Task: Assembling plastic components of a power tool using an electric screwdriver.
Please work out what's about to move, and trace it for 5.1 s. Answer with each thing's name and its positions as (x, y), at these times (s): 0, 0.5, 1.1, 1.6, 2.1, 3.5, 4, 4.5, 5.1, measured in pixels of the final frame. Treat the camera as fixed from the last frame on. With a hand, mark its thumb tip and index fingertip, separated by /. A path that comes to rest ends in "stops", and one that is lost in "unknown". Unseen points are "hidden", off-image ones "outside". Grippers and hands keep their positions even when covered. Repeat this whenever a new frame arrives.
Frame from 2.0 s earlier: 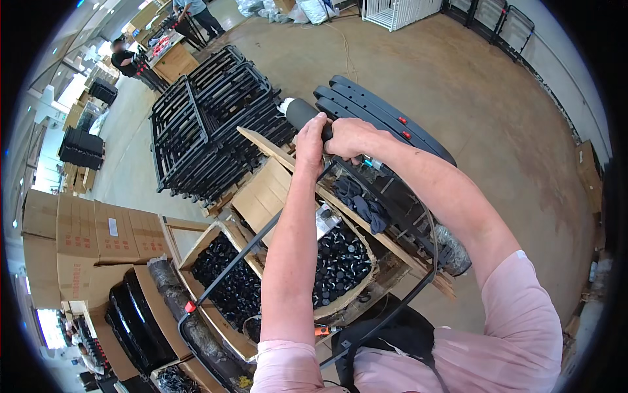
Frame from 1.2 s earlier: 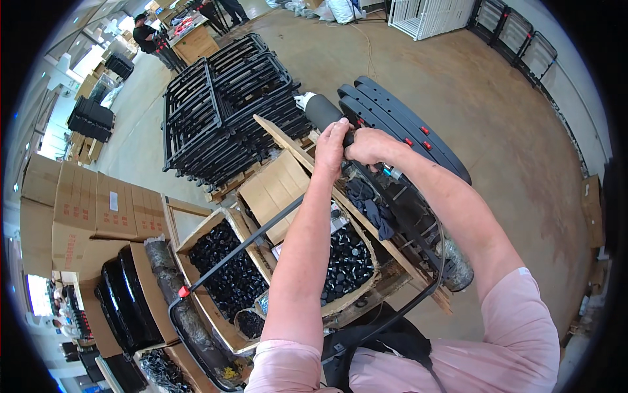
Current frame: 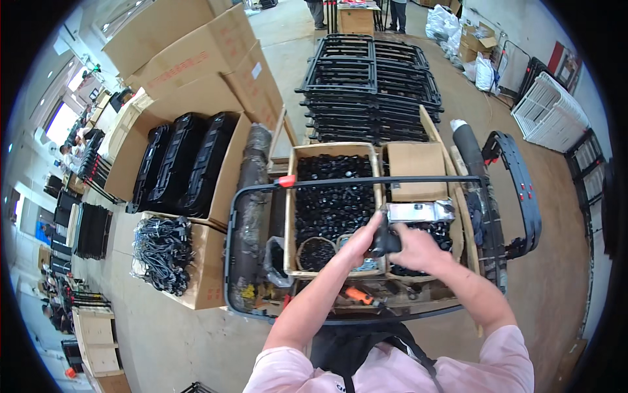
black pneumatic drill with air hose: (386, 237) (287, 232) (284, 225) (285, 221) (283, 217) (294, 226) (294, 223) stops
left hand: (376, 211)/(388, 232) (288, 225)/(289, 232) (287, 218)/(288, 225) (289, 215)/(283, 221) (289, 212)/(282, 219) (299, 218)/(287, 225) (300, 216)/(285, 220) stops
right hand: (393, 256)/(396, 231) (299, 256)/(297, 229) (295, 247)/(297, 227) (293, 245)/(297, 218) (289, 242)/(291, 224) (305, 248)/(309, 230) (304, 246)/(309, 224) (304, 243)/(307, 222) (305, 245)/(305, 229)

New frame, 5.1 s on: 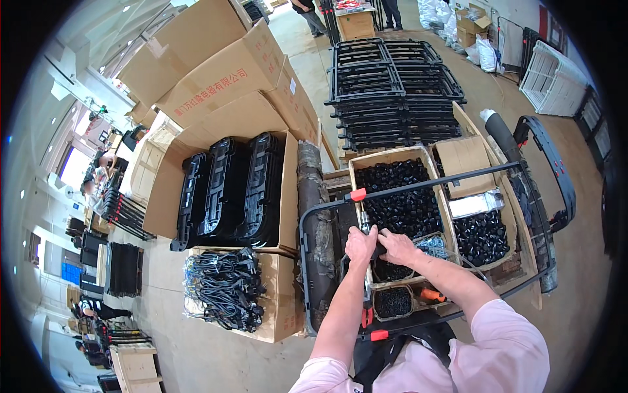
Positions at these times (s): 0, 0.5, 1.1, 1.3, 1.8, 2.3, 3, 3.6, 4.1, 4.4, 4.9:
black pneumatic drill with air hose: (369, 234) (369, 242) (389, 341) (385, 370) (373, 359) (370, 355) (370, 352) (368, 357) (380, 358) stops
left hand: (376, 227)/(357, 234) (377, 235)/(359, 241) (397, 340)/(388, 336) (391, 368)/(386, 369) (376, 352)/(371, 357) (373, 348)/(368, 352) (373, 345)/(368, 346) (372, 350)/(370, 353) (386, 351)/(382, 353) stops
right hand: (382, 256)/(381, 240) (384, 265)/(382, 248) (406, 362)/(402, 341) (404, 387)/(398, 370) (386, 374)/(384, 358) (381, 372)/(383, 357) (380, 371)/(380, 361) (380, 376)/(381, 365) (390, 376)/(393, 362) (392, 377)/(394, 361) (390, 373)/(394, 355)

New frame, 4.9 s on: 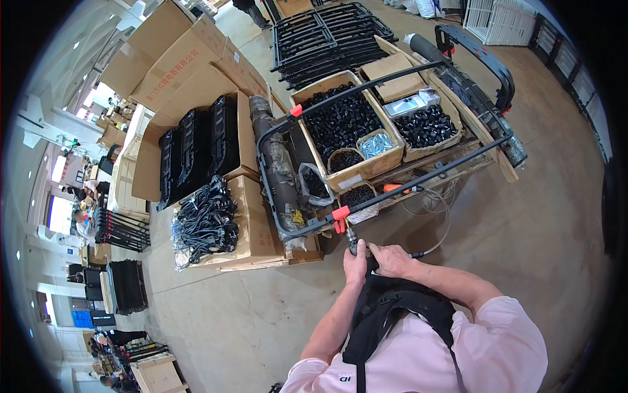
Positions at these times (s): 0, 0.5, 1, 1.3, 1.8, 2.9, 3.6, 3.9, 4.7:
black pneumatic drill with air hose: (359, 252) (358, 247) (359, 252) (361, 256) (445, 208) hidden hidden hidden (466, 169)
black plastic knob with bolt: hidden hidden hidden hidden hidden (404, 116) (429, 62) (432, 65) (435, 62)
black plastic knob with bolt: hidden hidden hidden hidden hidden hidden (453, 121) (477, 124) (509, 144)
left hand: (361, 240)/(361, 250) (360, 236)/(360, 246) (363, 242)/(362, 251) (365, 250)/(365, 256) (425, 199)/(424, 197) (408, 113)/(405, 115) (433, 60)/(429, 59) (432, 64)/(432, 61) (434, 62)/(437, 61)
right hand: (377, 270)/(373, 247) (376, 267)/(371, 249) (378, 270)/(374, 257) (380, 274)/(376, 261) (451, 224)/(453, 208) (438, 134)/(436, 134) (453, 128)/(448, 124) (481, 129)/(478, 125) (510, 149)/(509, 140)

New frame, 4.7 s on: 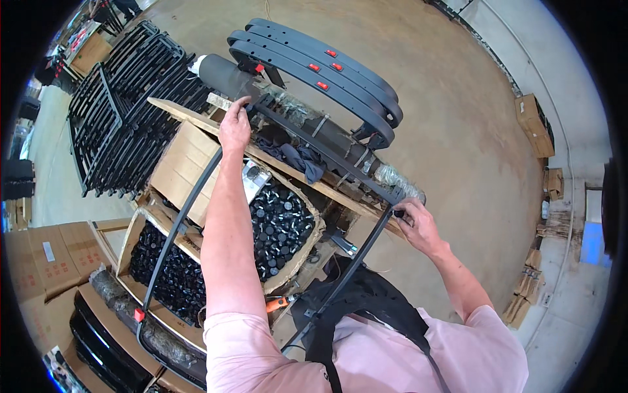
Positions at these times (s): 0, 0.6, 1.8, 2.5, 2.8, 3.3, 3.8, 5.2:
black tubular frame with red clips: (182, 216) (182, 216) (182, 216) (182, 216) (182, 216) (182, 216) (182, 216) (176, 231)
left hand: (244, 107)/(249, 99) (253, 107)/(251, 99) (255, 107)/(255, 100) (251, 105)/(249, 97) (256, 106)/(255, 99) (249, 107)/(252, 100) (233, 111)/(211, 101) (279, 327)/(279, 328)
right hand: (402, 221)/(398, 208) (395, 216)/(399, 205) (394, 212)/(402, 198) (410, 220)/(415, 214) (414, 216)/(415, 213) (402, 212)/(403, 208) (396, 211)/(409, 210) (263, 99)/(265, 97)

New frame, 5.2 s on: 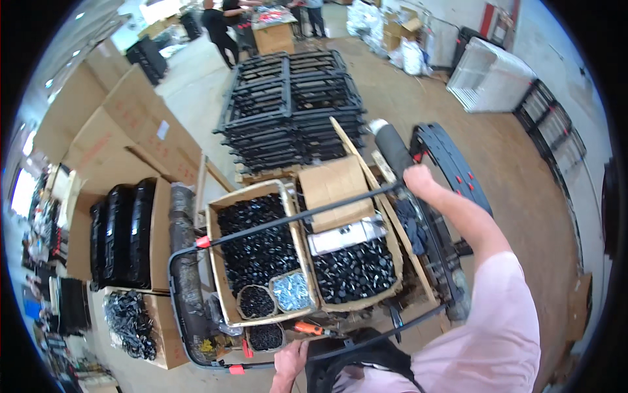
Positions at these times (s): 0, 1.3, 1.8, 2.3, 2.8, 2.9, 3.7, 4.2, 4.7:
black power cord: hidden hidden hidden (100, 328) (83, 322) (97, 322) (270, 357) outside outside
left hand: (307, 342)/(304, 344) (179, 343)/(182, 342) (129, 331)/(138, 334) (106, 329)/(110, 329) (90, 326)/(93, 323) (107, 335)/(114, 333) (258, 375)/(263, 381) outside outside
right hand: (413, 180)/(414, 180) (412, 215)/(421, 209) (381, 316)/(390, 312) (322, 330)/(331, 321) (268, 342)/(279, 334) (236, 340)/(248, 336) (346, 259)/(329, 271) outside outside

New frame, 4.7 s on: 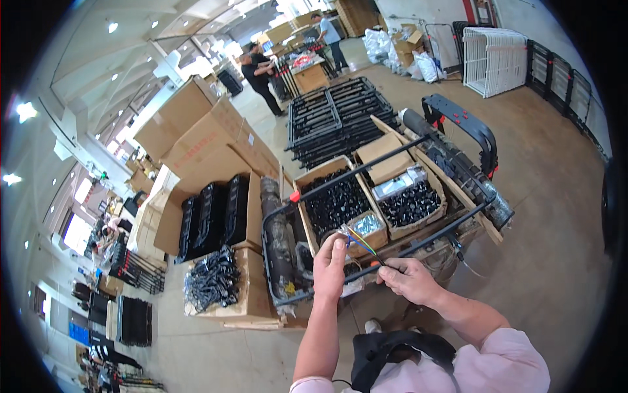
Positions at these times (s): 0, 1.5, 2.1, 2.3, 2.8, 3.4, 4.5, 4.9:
black power cord: (385, 265) (324, 322) (319, 324) (317, 324) (312, 321) (310, 325) (302, 301) (297, 298)
left hand: (341, 241)/(347, 237) (306, 309)/(311, 309) (306, 308)/(312, 309) (305, 307)/(312, 309) (303, 308)/(309, 309) (318, 337)/(321, 334) (306, 318)/(311, 316) (305, 312)/(309, 312)
right hand: (381, 270)/(380, 283) (320, 323)/(325, 330) (318, 326)/(321, 333) (315, 327)/(319, 335) (310, 323)/(312, 331) (301, 311)/(300, 320) (288, 266)/(292, 266) (282, 278)/(289, 283)

